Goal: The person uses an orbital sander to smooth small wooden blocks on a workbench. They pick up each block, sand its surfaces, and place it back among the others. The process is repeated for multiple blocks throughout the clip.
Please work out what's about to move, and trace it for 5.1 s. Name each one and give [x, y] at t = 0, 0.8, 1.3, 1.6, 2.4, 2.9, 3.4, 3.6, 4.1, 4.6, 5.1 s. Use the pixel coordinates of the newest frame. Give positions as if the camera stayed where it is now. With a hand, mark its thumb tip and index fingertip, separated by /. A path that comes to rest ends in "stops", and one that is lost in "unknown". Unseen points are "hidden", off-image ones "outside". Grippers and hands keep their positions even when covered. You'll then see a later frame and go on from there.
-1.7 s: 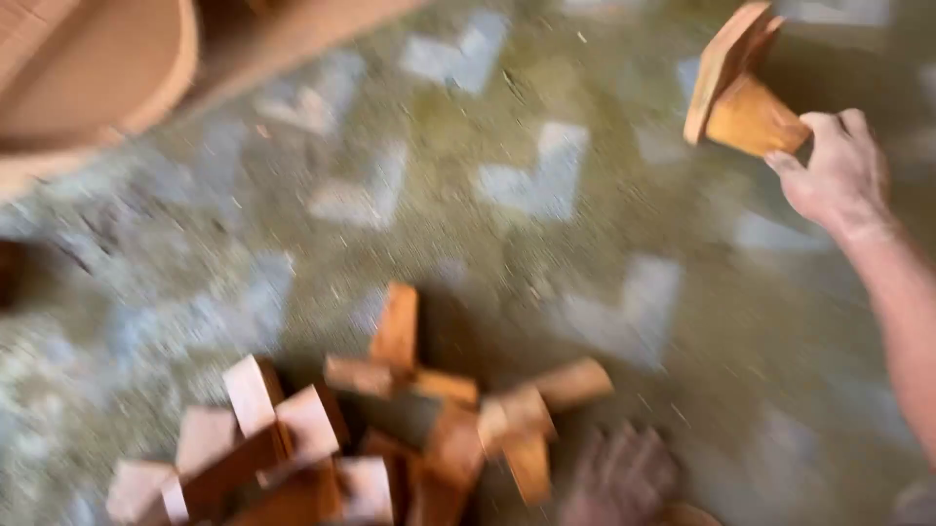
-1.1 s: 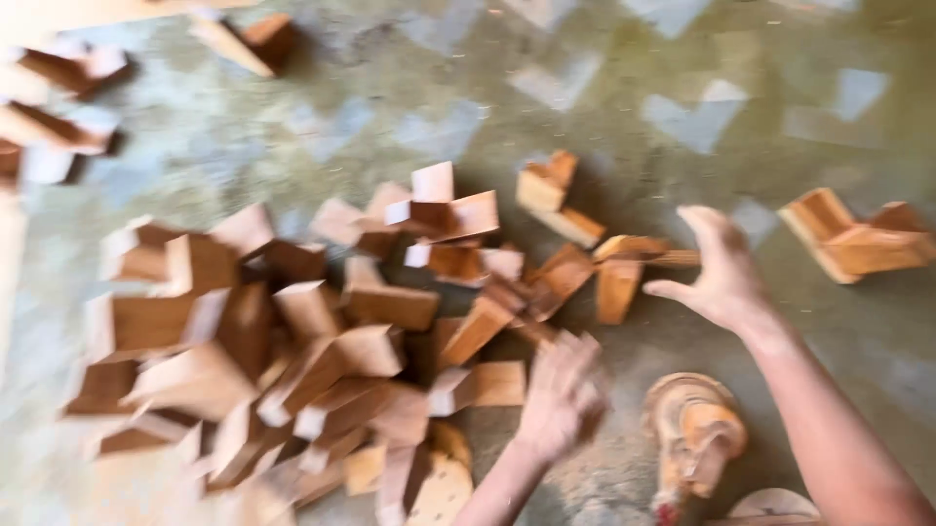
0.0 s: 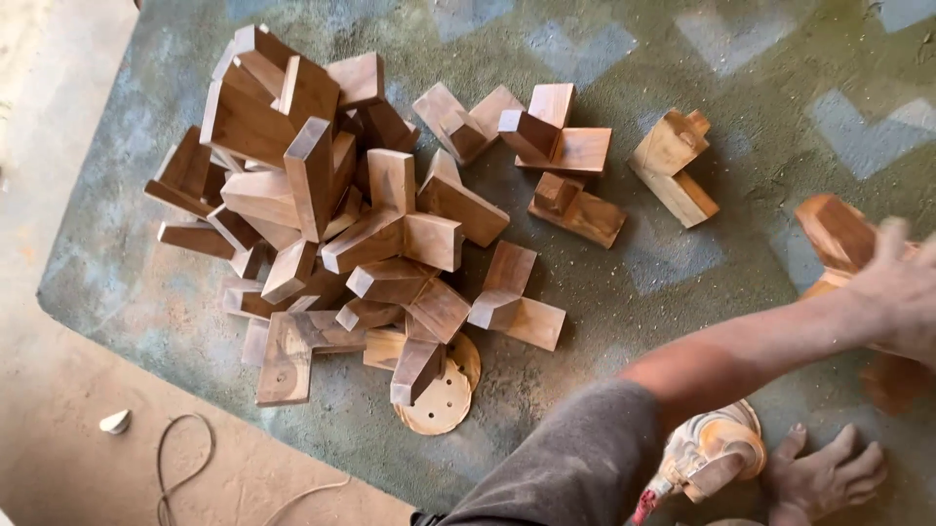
orange orbital sander: [712, 453] [712, 453] [712, 453] [712, 453] [712, 453] [712, 453] [712, 453] [712, 453] [769, 508] outside outside
three-armed wooden block with orange grain: [673, 165] [673, 165] [673, 165] [673, 165] [673, 165] [681, 161] [660, 349] [610, 387] [602, 393] stops
three-armed wooden block: [845, 251] [852, 230] stops
three-armed wooden block: [553, 134] [569, 138] [548, 139] [771, 117] outside stops
three-armed wooden block: [575, 209] [575, 209] [553, 234] [687, 280] outside stops
left hand: [931, 341]/outside [548, 138]/[516, 99] [523, 145]/[491, 106] [727, 146]/[714, 57] [803, 128]/[816, 52] [635, 162]/[626, 121] [612, 353]/[590, 309] [555, 418]/[551, 376] [502, 480]/[497, 442] outside outside
right hand: [796, 423]/[850, 429] [771, 421]/[826, 422] [769, 418]/[824, 419] [764, 422]/[818, 423] [762, 419]/[815, 424] [759, 415]/[812, 415] [763, 413]/[810, 419] [790, 415]/[829, 424] outside/[841, 498] outside outside

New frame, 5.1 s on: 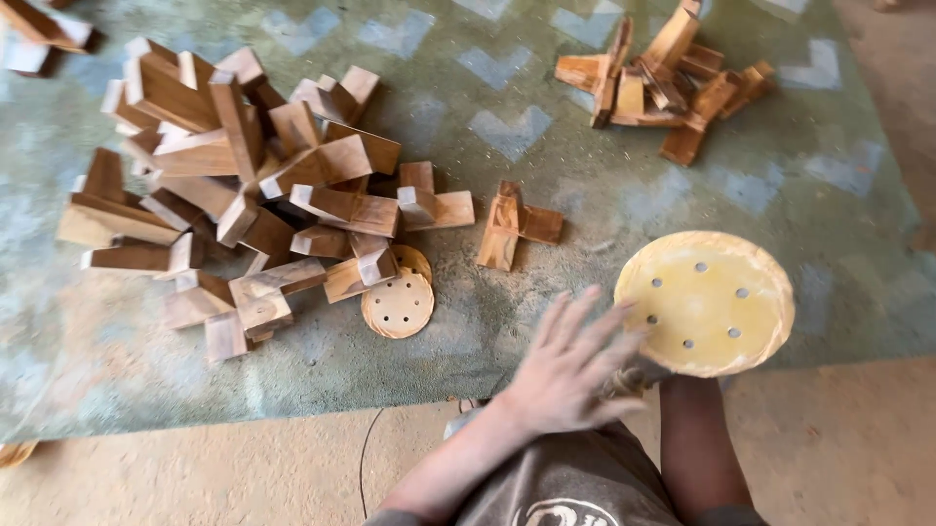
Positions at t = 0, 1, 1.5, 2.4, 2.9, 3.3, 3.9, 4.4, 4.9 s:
orange orbital sander: [702, 307] [744, 270] [648, 244] [562, 221] [583, 279] [608, 280] [573, 294] [567, 267] [619, 334]
three-armed wooden block with orange grain: [512, 224] [512, 224] [512, 224] [522, 237] [534, 249] [535, 284] [533, 309] [534, 314] [537, 281]
left hand: [642, 405]/[640, 328] [479, 411]/[477, 431] [429, 454]/[404, 420] [534, 203]/[528, 191] [529, 233]/[522, 217] [529, 274]/[517, 264] [540, 279]/[524, 271] [539, 281]/[526, 270] [529, 271]/[514, 263]
right hand: [720, 290]/[702, 249] [780, 277]/[757, 238] [643, 231]/[678, 203] [562, 230]/[570, 183] [573, 293]/[591, 255] [597, 296]/[623, 252] [556, 302]/[573, 257] [577, 295]/[578, 253] [609, 347]/[638, 304]

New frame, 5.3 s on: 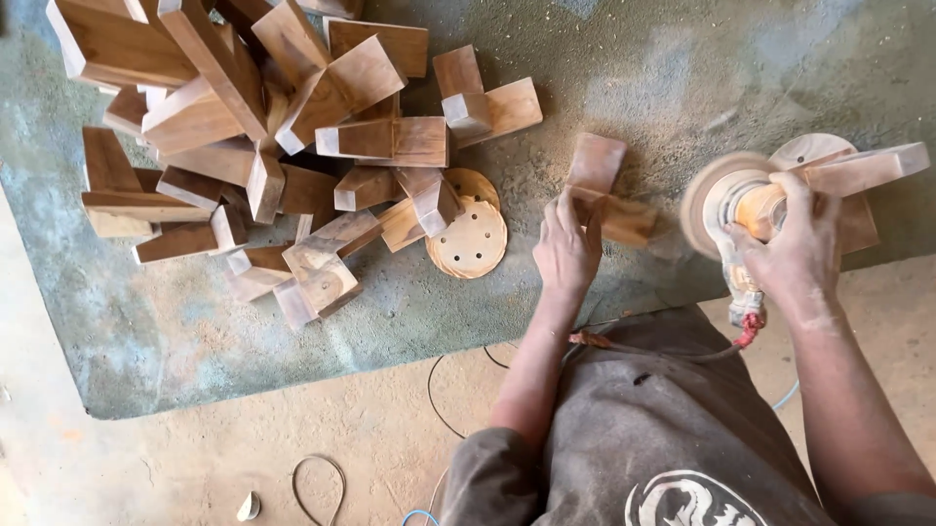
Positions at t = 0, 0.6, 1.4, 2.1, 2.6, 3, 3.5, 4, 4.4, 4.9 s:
orange orbital sander: [740, 213] [655, 205] [651, 195] [666, 210] [685, 179] [626, 163] [646, 203] [725, 180] [659, 172] [682, 164]
three-armed wooden block with orange grain: [603, 193] [581, 194] [570, 191] [586, 187] [583, 182] [579, 179] [572, 170] [598, 215] [595, 220] [609, 218]
left hand: [601, 210]/[566, 186] [596, 245]/[592, 212] [584, 229]/[577, 216] [592, 224]/[584, 209] [587, 217]/[580, 199] [584, 212]/[578, 194] [572, 200]/[568, 184] [620, 268]/[604, 241] [598, 202]/[588, 198] [609, 208]/[596, 202]
right hand: [729, 235]/[779, 178] [652, 222]/[649, 169] [655, 213]/[635, 172] [669, 236]/[660, 185] [679, 208]/[682, 148] [656, 174]/[641, 120] [666, 223]/[643, 187] [705, 205]/[745, 140] [656, 196]/[646, 145] [680, 196]/[672, 140]

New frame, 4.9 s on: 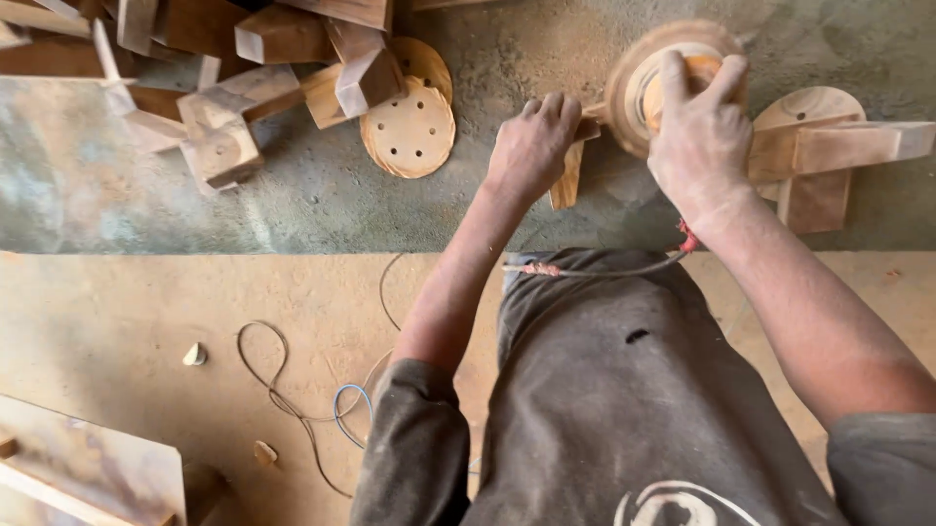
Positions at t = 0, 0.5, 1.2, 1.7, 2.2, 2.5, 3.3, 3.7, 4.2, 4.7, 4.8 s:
orange orbital sander: [673, 91] [658, 95] [669, 94] [775, 117] [755, 78] [635, 124] [714, 69] [850, 93] [765, 172] [724, 95] [704, 76]
three-armed wooden block with orange grain: [579, 140] [580, 144] [586, 133] [598, 116] [614, 118] [587, 117] [627, 112] [629, 118] [643, 116] [585, 95] [584, 94]
left hand: [579, 128]/[566, 116] [570, 131]/[571, 113] [591, 124]/[568, 116] [567, 134]/[559, 117] [565, 148]/[562, 127] [567, 133]/[564, 126] [574, 132]/[574, 124] [629, 199]/[611, 162] [626, 141]/[637, 116] [584, 120]/[584, 104] [586, 121]/[585, 105]
right hand: [660, 131]/[670, 57] [669, 133]/[667, 73] [667, 132]/[679, 73] [764, 128]/[847, 65] [731, 110]/[808, 19] [627, 167]/[666, 80] [710, 110]/[755, 6] [838, 112]/[896, 72] [749, 199]/[830, 140] [699, 126]/[754, 39] [684, 119]/[721, 33]

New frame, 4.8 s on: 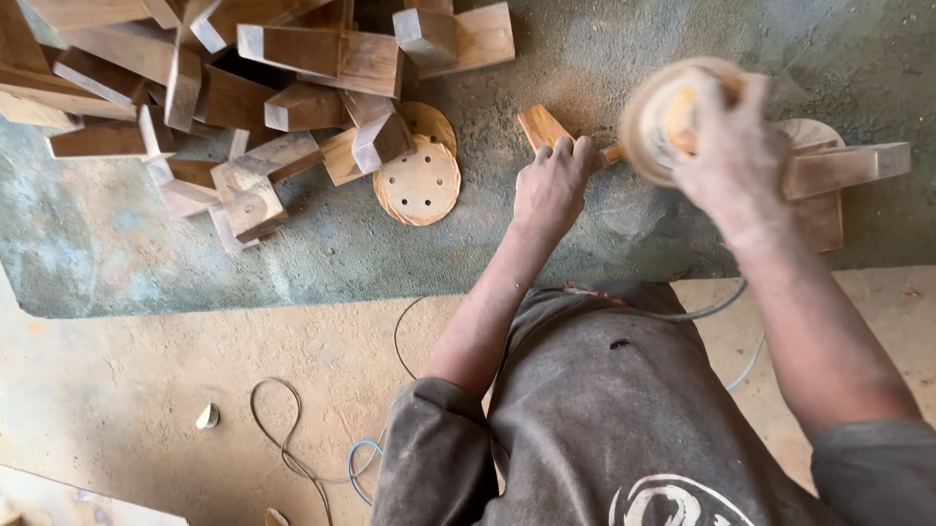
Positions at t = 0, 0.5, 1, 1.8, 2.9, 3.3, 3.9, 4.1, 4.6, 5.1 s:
orange orbital sander: [684, 124] [700, 145] [679, 137] [672, 118] [719, 152] [608, 167] [603, 171] [640, 167] [701, 148] [643, 169]
three-armed wooden block with orange grain: [576, 146] [581, 146] [569, 147] [564, 138] [570, 146] [569, 130] [582, 130] [595, 145] stops
left hand: [580, 169]/[578, 155] [586, 175]/[586, 160] [602, 173]/[588, 163] [602, 165]/[590, 154] [550, 183]/[545, 168] [556, 177]/[549, 175] [572, 177]/[560, 170] stops
right hand: [671, 163]/[694, 86] [682, 169]/[688, 119] [677, 171]/[708, 110] [660, 147]/[694, 78] [719, 193]/[763, 113] [614, 207]/[621, 124] [615, 219]/[611, 138] [647, 214]/[657, 125] [698, 192]/[727, 92] [658, 216]/[665, 124]

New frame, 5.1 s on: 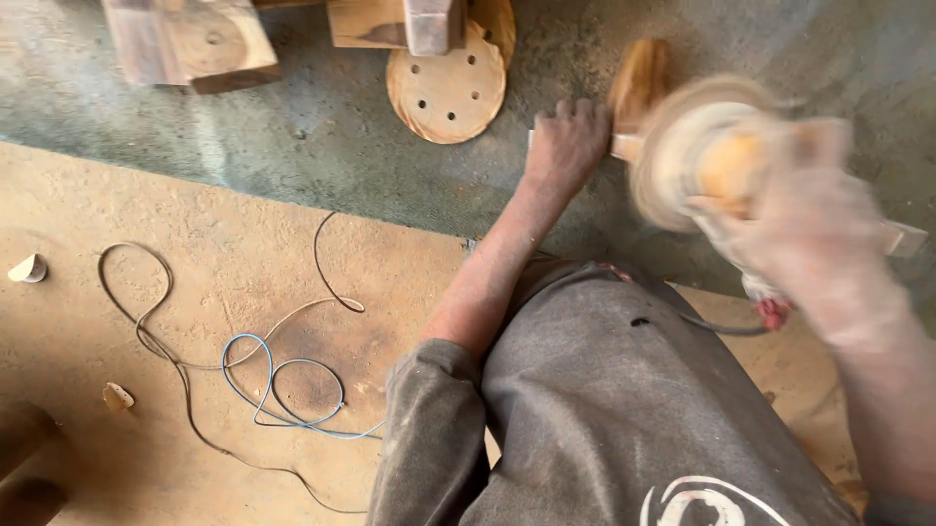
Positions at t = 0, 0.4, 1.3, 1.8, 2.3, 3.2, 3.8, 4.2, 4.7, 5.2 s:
orange orbital sander: [714, 164] [837, 221] [686, 159] [689, 153] [687, 159] [683, 165] [734, 186] [778, 195] [866, 215] [745, 176]
three-armed wooden block with orange grain: [635, 105] [636, 111] [735, 87] [752, 79] [757, 80] [736, 85] [724, 126] [710, 150] [716, 137] [717, 112]
left hand: [593, 134]/[590, 121] [640, 149]/[648, 111] [621, 149]/[635, 123] [627, 156]/[634, 129] [635, 162]/[638, 138] [630, 164]/[638, 129] [619, 176]/[646, 149] [613, 180]/[641, 154] [626, 169]/[648, 136] [633, 164]/[650, 134]
right hand: [703, 217]/[765, 126] [821, 226]/[911, 188] [663, 207]/[720, 111] [679, 206]/[723, 119] [669, 209]/[724, 130] [671, 213]/[719, 128] [704, 236]/[780, 167] [744, 238]/[835, 174] [826, 225]/outside [719, 219]/[797, 147]

